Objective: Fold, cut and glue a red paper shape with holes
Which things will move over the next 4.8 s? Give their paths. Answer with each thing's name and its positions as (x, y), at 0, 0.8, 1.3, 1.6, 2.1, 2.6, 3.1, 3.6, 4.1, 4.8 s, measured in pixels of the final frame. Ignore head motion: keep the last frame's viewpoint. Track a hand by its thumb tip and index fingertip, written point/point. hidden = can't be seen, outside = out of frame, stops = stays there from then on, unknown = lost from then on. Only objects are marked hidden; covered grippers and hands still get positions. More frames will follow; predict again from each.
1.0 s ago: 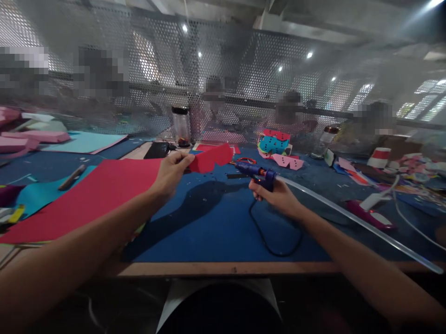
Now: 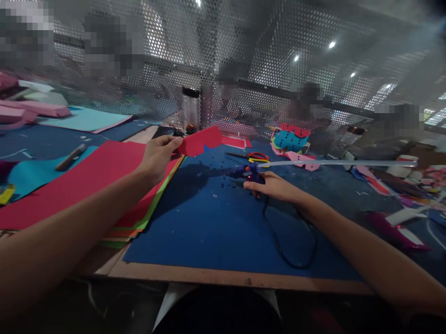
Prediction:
red butterfly-shaped paper cutout: (199, 142) (201, 143) (202, 143) (205, 146) (219, 160) stops
blue hot glue gun with long glue stick: (250, 174) (246, 174) (249, 174) (257, 167) (265, 168) (260, 173) stops
left hand: (183, 138)/(182, 142) (184, 140)/(185, 144) (186, 140)/(186, 144) (191, 142)/(189, 146) (206, 151)/(203, 157) (206, 152)/(203, 158) (207, 151)/(203, 159) (207, 151)/(203, 157) stops
right hand: (243, 183)/(253, 192) (241, 185)/(249, 191) (242, 183)/(252, 192) (248, 181)/(255, 188) (257, 180)/(257, 179) (255, 183)/(256, 182) (253, 185)/(255, 176) (253, 186)/(256, 181) stops

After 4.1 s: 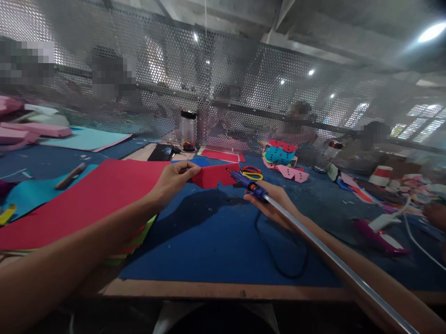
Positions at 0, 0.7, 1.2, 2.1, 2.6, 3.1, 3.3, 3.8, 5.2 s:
right hand: (246, 198)/(247, 191) (247, 199)/(249, 193) (247, 199)/(250, 193) (247, 199)/(255, 197) stops

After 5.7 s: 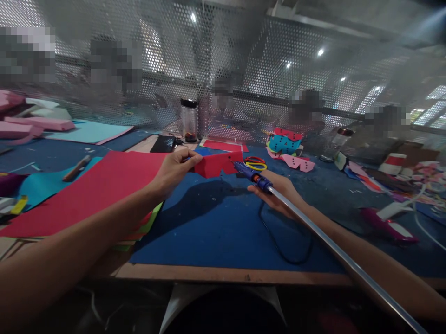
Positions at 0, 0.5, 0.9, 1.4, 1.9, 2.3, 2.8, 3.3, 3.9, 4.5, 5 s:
red butterfly-shaped paper cutout: (218, 164) (217, 163) (217, 164) (218, 163) (217, 163) (217, 164) (217, 164) (217, 164) (217, 164) (217, 164) (213, 156)
blue hot glue gun with long glue stick: (255, 177) (254, 177) (254, 177) (254, 176) (254, 177) (254, 177) (253, 178) (254, 177) (254, 177) (260, 174) (261, 169)

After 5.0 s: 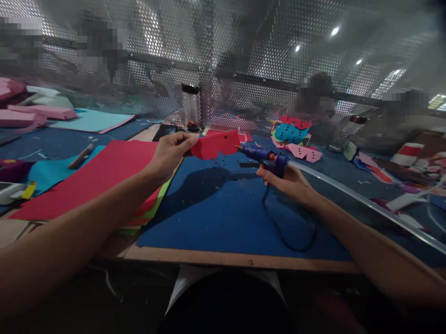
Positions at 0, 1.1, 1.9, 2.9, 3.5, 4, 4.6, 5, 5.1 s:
red butterfly-shaped paper cutout: (215, 144) (188, 141) (189, 145) (189, 145) (205, 147) (221, 154) stops
blue hot glue gun with long glue stick: (266, 158) (242, 152) (239, 154) (241, 152) (259, 151) (268, 172) (263, 176) stops
left hand: (199, 139)/(197, 144) (172, 138)/(173, 140) (174, 141)/(175, 144) (175, 141)/(176, 144) (190, 142)/(189, 146) (206, 147)/(203, 153) stops
right hand: (258, 174)/(259, 173) (235, 161)/(244, 168) (234, 161)/(241, 168) (235, 160)/(243, 167) (251, 166)/(256, 170) (260, 185)/(266, 185) (257, 187)/(261, 181) stops

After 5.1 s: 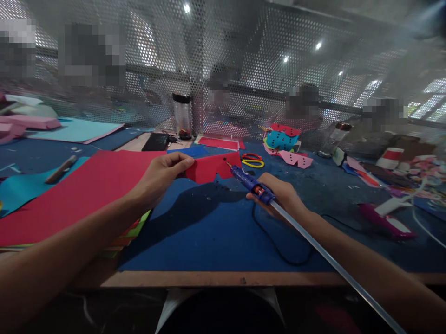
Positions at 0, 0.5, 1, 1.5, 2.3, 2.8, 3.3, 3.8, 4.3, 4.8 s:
red butterfly-shaped paper cutout: (213, 167) (212, 166) (212, 166) (212, 166) (202, 155) (208, 161) stops
blue hot glue gun with long glue stick: (254, 185) (254, 185) (254, 184) (256, 184) (261, 177) (254, 181) stops
left hand: (197, 160)/(192, 166) (196, 160)/(192, 166) (196, 160)/(192, 165) (195, 160)/(191, 165) (185, 151)/(184, 156) (190, 156)/(187, 160) stops

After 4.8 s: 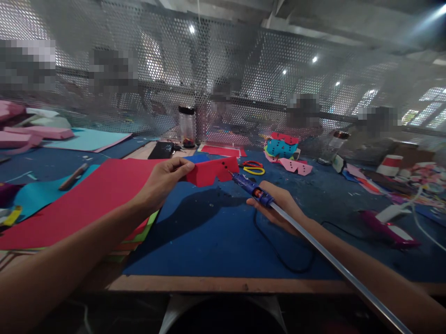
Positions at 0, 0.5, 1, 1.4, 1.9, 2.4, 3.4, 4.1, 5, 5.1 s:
red butterfly-shaped paper cutout: (213, 171) (213, 171) (213, 171) (213, 171) (213, 171) (213, 171) (212, 171) (200, 160) (172, 155) (169, 156)
blue hot glue gun with long glue stick: (253, 189) (253, 189) (252, 190) (253, 190) (253, 190) (253, 190) (258, 186) (264, 178) (229, 159) (225, 161)
left hand: (197, 165)/(193, 170) (197, 165)/(193, 171) (197, 165)/(194, 170) (197, 165)/(194, 170) (197, 165)/(194, 170) (198, 165)/(194, 170) (196, 165)/(193, 170) (184, 156)/(183, 161) (157, 153)/(157, 156) (153, 153)/(153, 156)
right hand: (249, 202)/(259, 200) (249, 202)/(260, 200) (249, 201)/(259, 200) (249, 202)/(260, 201) (249, 202)/(260, 201) (250, 203)/(261, 202) (252, 200)/(259, 200) (255, 192)/(257, 192) (224, 166)/(232, 175) (222, 169)/(230, 176)

